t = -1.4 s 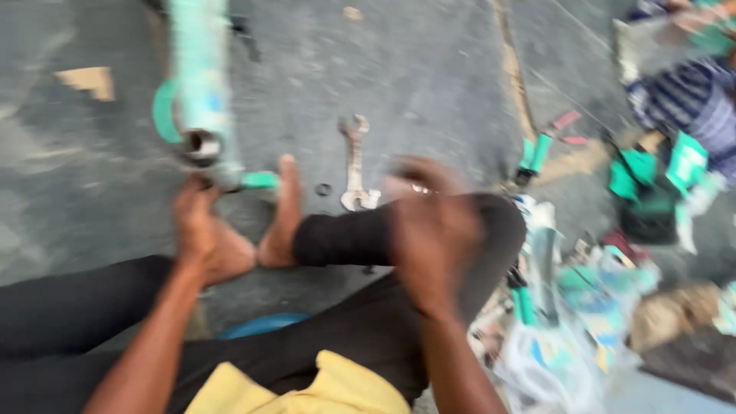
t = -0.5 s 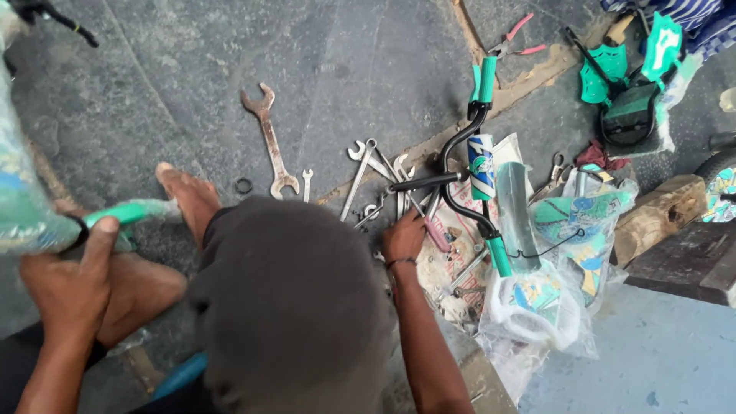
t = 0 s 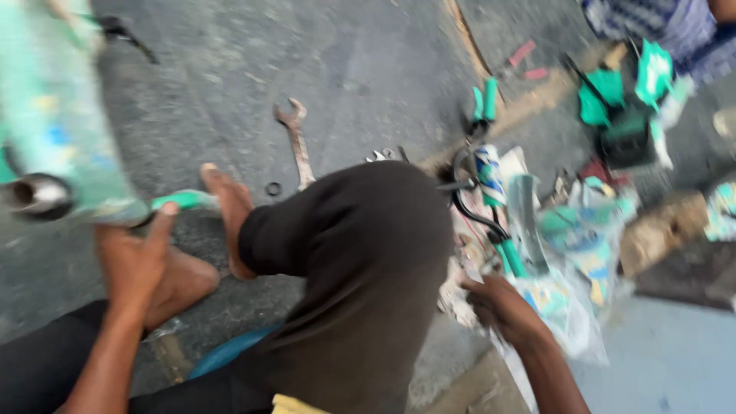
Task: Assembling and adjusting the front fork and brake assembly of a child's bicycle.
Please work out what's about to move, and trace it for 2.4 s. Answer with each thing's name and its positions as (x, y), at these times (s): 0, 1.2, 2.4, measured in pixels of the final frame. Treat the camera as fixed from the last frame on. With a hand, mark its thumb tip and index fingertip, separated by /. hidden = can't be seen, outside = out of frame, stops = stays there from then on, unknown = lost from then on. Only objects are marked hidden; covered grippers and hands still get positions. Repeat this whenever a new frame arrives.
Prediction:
mint green bicycle frame with fork: (52, 115) (54, 46) (67, 64)
silver groove-joint pliers: hidden (119, 249) (84, 289)
left hand: (170, 207)/(142, 205) (187, 210)/(151, 194) (183, 213)/(145, 196)
right hand: (466, 277)/(474, 290) (178, 304)/(153, 270) (114, 336)/(99, 371)

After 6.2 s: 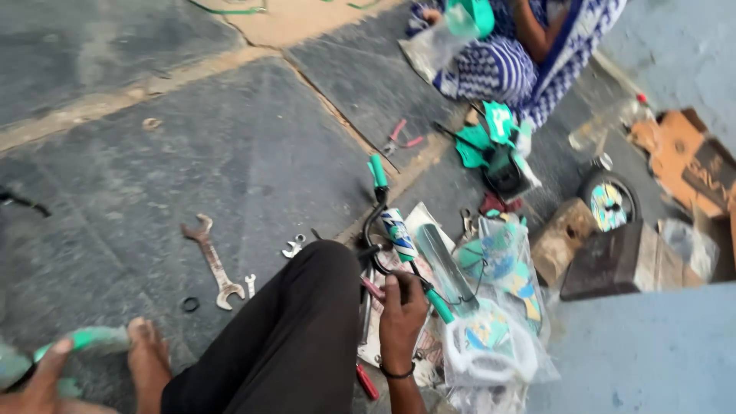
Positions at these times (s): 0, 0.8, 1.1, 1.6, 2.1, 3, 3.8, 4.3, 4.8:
right hand: (385, 281)/(385, 274) (66, 353)/(52, 331) (63, 349)/(65, 336) (74, 352)/(77, 343) (88, 344)/(95, 331) (192, 259)/(199, 247) (158, 285)/(161, 256) (493, 147)/(473, 154) (507, 118)/(496, 126)

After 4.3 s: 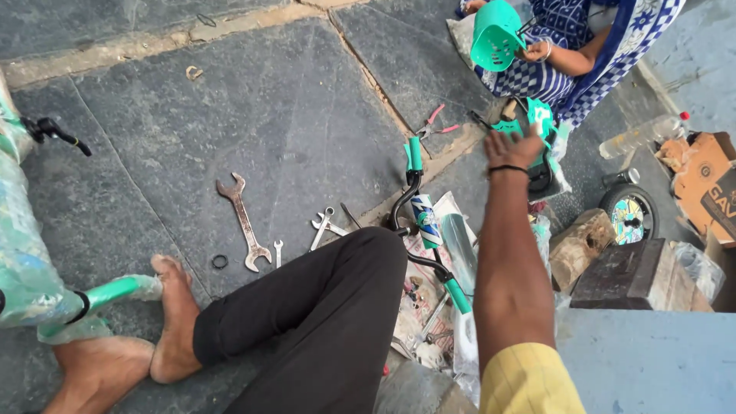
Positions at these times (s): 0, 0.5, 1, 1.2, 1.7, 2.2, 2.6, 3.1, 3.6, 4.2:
green plastic basket with bracket: (498, 37) (498, 37) (498, 37) (498, 37) (498, 37) (46, 77) (112, 100) (148, 93) (271, 285) outside
left hand: (65, 318)/(46, 285) (152, 296)/(123, 267) (169, 303)/(107, 274) (172, 302)/(114, 274) (152, 310)/(114, 288) (83, 328)/(57, 314) (79, 328)/(71, 314) (118, 326)/(38, 299) (127, 380)/(58, 299) (233, 406)/(224, 393)
right hand: (538, 125)/(514, 131) (562, 96)/(545, 104) (512, 87)/(543, 65) (456, 119)/(468, 111) (356, 139)/(376, 107) (179, 122)/(159, 89) (212, 128)/(211, 126) (178, 111)/(195, 112) (391, 326)/(351, 314) (408, 399)/(387, 345)

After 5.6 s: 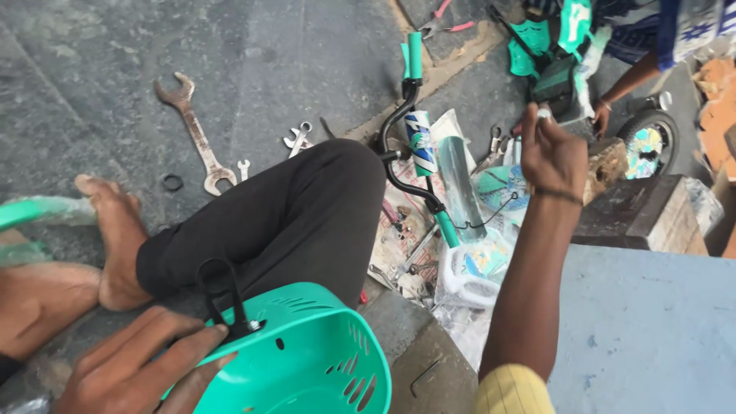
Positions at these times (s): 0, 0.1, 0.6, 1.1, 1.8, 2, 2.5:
green plastic basket with bracket: (297, 356) (289, 366) (310, 407) (315, 409) (349, 391) (348, 404) (348, 405)
small metal fastener: (543, 114) (518, 135) (357, 361) outside hidden hidden hidden
left hand: (210, 367)/(211, 334) (215, 371)/(206, 338) outside/(230, 398) outside (244, 411)/(260, 357) outside/(272, 369) outside/(269, 380)
right hand: (552, 117)/(543, 107) (528, 143)/(518, 126) (367, 378)/(358, 364) outside/(299, 409) (341, 355)/(335, 338) (358, 346)/(353, 339) (341, 375)/(333, 359)

